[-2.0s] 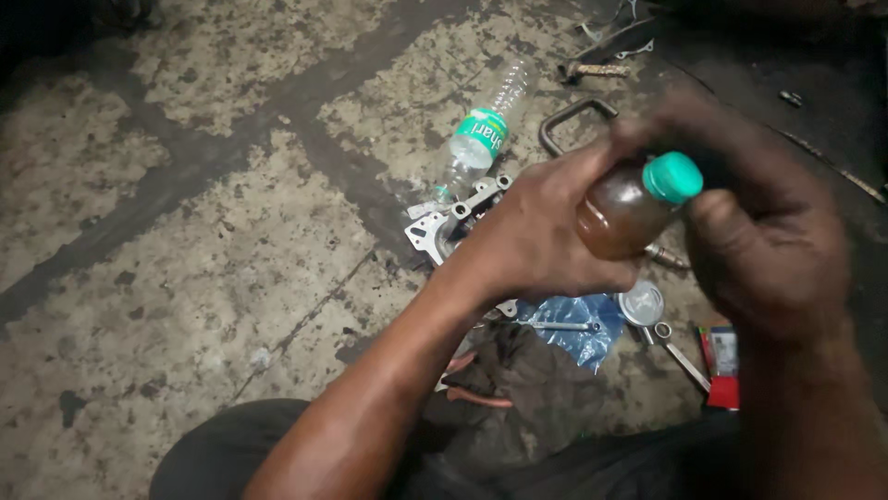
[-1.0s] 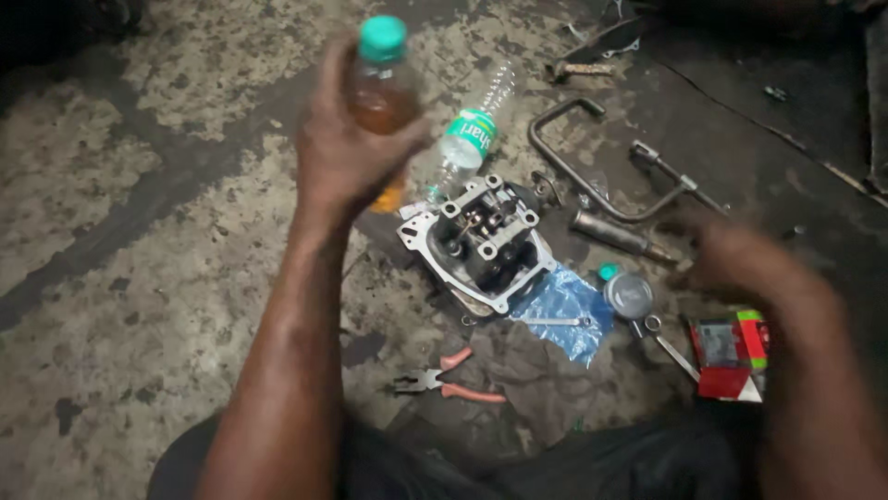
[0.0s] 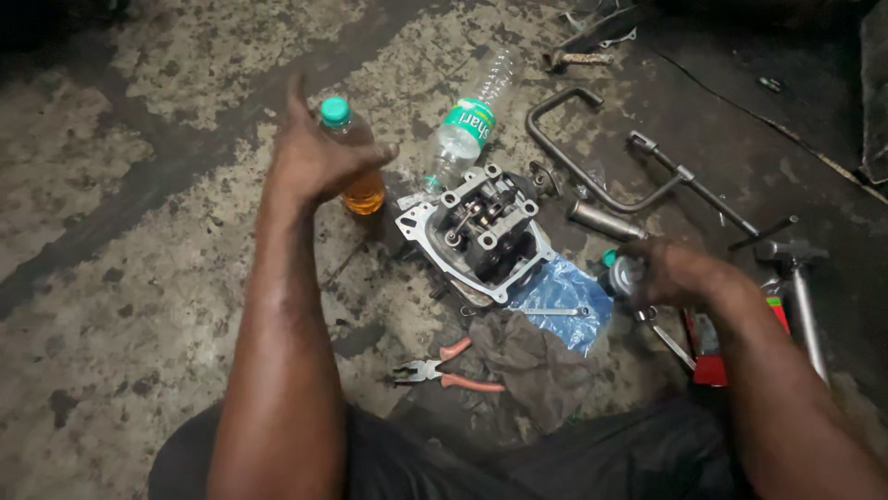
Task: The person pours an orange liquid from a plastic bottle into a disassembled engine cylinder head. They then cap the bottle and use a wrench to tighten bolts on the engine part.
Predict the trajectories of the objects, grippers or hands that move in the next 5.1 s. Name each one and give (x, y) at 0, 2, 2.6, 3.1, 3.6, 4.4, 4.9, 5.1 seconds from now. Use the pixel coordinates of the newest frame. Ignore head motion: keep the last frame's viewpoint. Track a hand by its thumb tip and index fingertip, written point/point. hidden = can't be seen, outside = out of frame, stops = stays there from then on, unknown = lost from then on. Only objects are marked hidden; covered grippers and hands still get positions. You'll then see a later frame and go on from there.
dirty grey rag: (527, 365) (527, 365) (527, 365) (540, 360) (572, 240) (563, 349) stops
right hand: (629, 305)/(626, 252) (610, 289)/(628, 205) (603, 296)/(612, 245) (558, 330)/(548, 312) (574, 216)/(575, 196) (530, 200)/(524, 192) (507, 196)/(501, 191) (506, 196)/(501, 193)

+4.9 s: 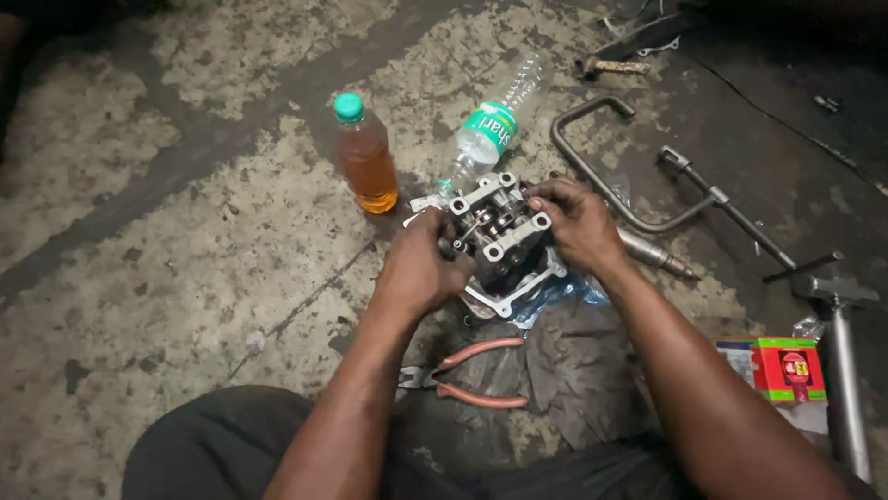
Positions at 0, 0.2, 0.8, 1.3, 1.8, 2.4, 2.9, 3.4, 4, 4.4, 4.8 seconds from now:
engine cylinder head: (497, 242) (496, 243) (497, 242) (496, 242) (497, 242) (497, 235) (545, 233) (589, 218) (602, 218) stops
left hand: (466, 264)/(449, 244) (461, 258)/(449, 245) (460, 258)/(451, 244) (458, 256)/(449, 244) (457, 256)/(445, 245) (445, 195)/(430, 198) (496, 188)/(467, 192) (579, 176)/(556, 186) (618, 181)/(578, 187) stops
right hand: (534, 204)/(527, 198) (532, 204)/(528, 200) (534, 205)/(530, 203) (533, 203)/(529, 201) (535, 203)/(529, 201) (473, 286)/(560, 204) (581, 207)/(585, 157) (640, 162)/(640, 152) (651, 206)/(667, 219) (644, 200)/(654, 211) (644, 200)/(655, 213)

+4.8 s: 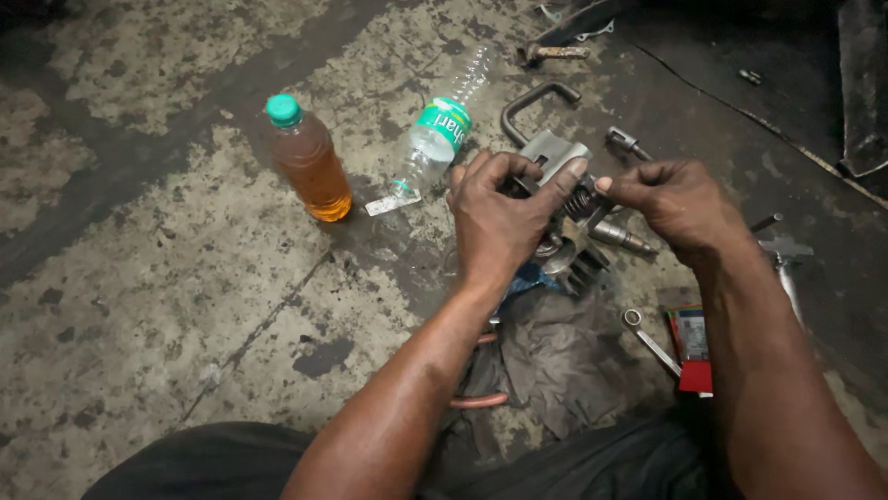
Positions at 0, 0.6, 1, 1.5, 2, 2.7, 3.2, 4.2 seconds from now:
engine cylinder head: (561, 210) (562, 211) (531, 216) (473, 230) (462, 219) stops
small silver ring wrench: (468, 321) (468, 321) (468, 321) (468, 321) (468, 321) (548, 297) (526, 256) (525, 243)
left hand: (576, 174)/(534, 185) (577, 176)/(535, 187) (499, 198)/(475, 177) (439, 258)/(423, 228) (429, 234)/(401, 193) (506, 256)/(446, 174) (506, 255)/(426, 169) (490, 246)/(498, 173)
right hand: (600, 188)/(612, 200) (596, 185)/(609, 200) (575, 199)/(588, 202) (511, 235)/(521, 209) (546, 368)/(540, 327) (573, 319)/(562, 292) (539, 266)/(543, 266) (533, 255)/(552, 267)

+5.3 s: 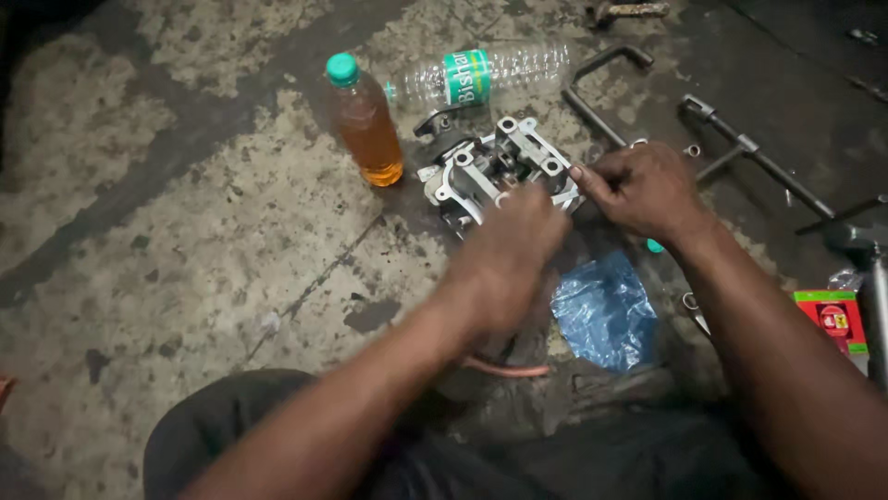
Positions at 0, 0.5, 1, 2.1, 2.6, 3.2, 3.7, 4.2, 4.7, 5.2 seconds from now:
engine cylinder head: (497, 174) (497, 174) (497, 174) (497, 174) (497, 174) (497, 174) (497, 174) (510, 188) (502, 180) (505, 180)
small silver ring wrench: (569, 193) (566, 197) (568, 195) hidden hidden hidden (563, 219) (575, 210) (563, 210) (556, 187)
pliers with orange handles: (499, 367) (453, 351) (521, 130) (690, 165) (702, 184) (726, 195) (615, 307) (545, 377) stops
left hand: (539, 280)/(548, 235) (530, 360)/(535, 318) (540, 149)/(553, 100) (717, 188)/(725, 115) (742, 181)/(692, 129) (763, 197)/(719, 129) (655, 393)/(646, 348) (537, 220)/(547, 138) (540, 217)/(548, 138) (520, 230)/(474, 118)
right hand: (574, 177)/(593, 183) (572, 179)/(587, 184) (582, 189)/(588, 189) (647, 170)/(619, 134) (637, 185)/(629, 154) (616, 244)/(630, 198) (582, 234)/(575, 217) (593, 222)/(580, 204) (575, 228)/(588, 224) (547, 204)/(554, 186)

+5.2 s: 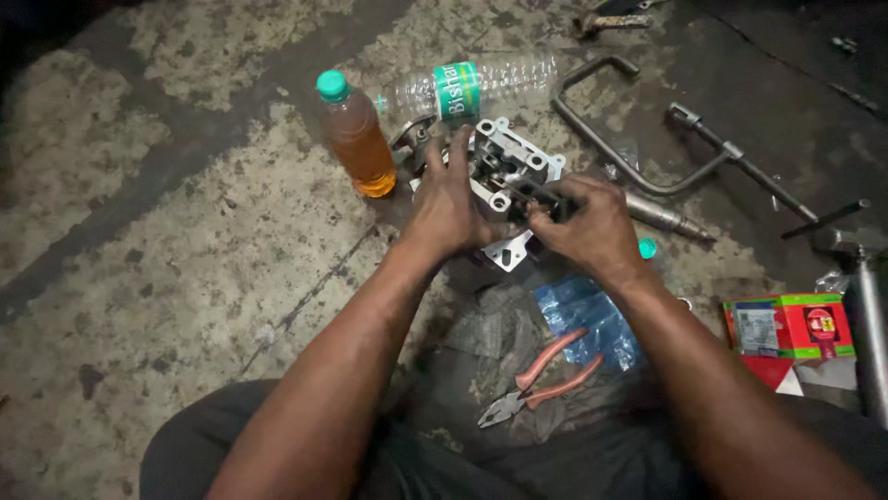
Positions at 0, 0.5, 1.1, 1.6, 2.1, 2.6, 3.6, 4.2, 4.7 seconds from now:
small silver ring wrench: (541, 192) (538, 193) (535, 192) (529, 196) (556, 186) (567, 182) (566, 199) (563, 203) (558, 176)
left hand: (509, 234)/(461, 125) (509, 232)/(456, 127) (510, 234)/(457, 128) (511, 235)/(454, 130) (512, 227)/(524, 139) (523, 206)/(518, 133) (531, 212)/(522, 141) stops
right hand: (533, 208)/(540, 191) (531, 209)/(539, 190) (535, 206)/(540, 193) (531, 209)/(537, 194) (565, 180)/(577, 176) (577, 190)/(585, 173) (578, 206)/(580, 184) (577, 216)/(587, 212) (562, 169)/(574, 154)

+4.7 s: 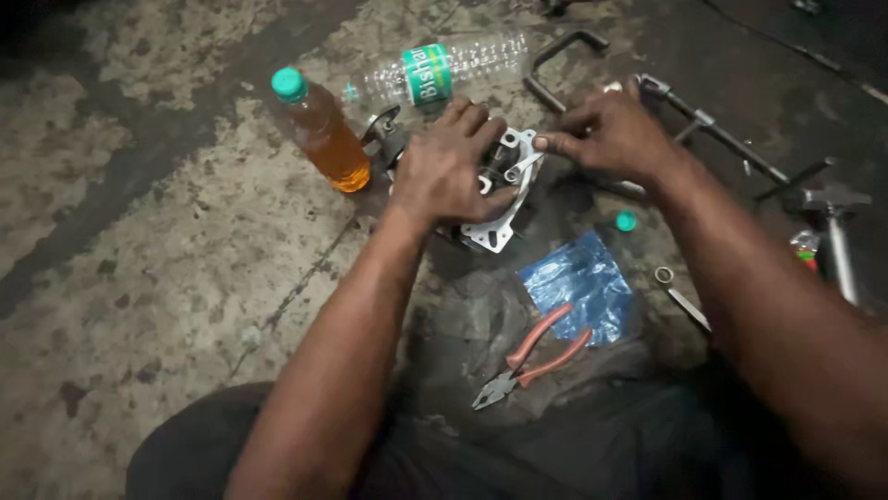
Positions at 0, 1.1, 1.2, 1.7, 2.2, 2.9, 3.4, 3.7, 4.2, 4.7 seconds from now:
engine cylinder head: (469, 172) (465, 173) (453, 177) (470, 172) (473, 176) (473, 180) (472, 179) (474, 182) (451, 190) (451, 190)
small silver ring wrench: (533, 157) (534, 162) (531, 167) (519, 304) stops
pliers with orange handles: (526, 361) (526, 361) (526, 361) (526, 361) (526, 361) (526, 361) (526, 361) (526, 361) (514, 376) (513, 365)
left hand: (509, 194)/(500, 122) (504, 201)/(497, 124) (504, 197)/(498, 119) (418, 134)/(408, 112) (421, 149)/(431, 135) (428, 147)/(433, 134) (431, 143)/(433, 133) (429, 148)/(434, 137) (465, 125)/(463, 114) (534, 141)/(544, 152)
right hand: (536, 150)/(548, 134) (543, 171)/(539, 149) (540, 173)/(538, 153) (515, 203)/(530, 192) (511, 196)/(517, 179) (498, 206)/(515, 169) (500, 206)/(516, 175) (501, 206)/(517, 174) (527, 389)/(528, 344) (599, 313)/(586, 296)

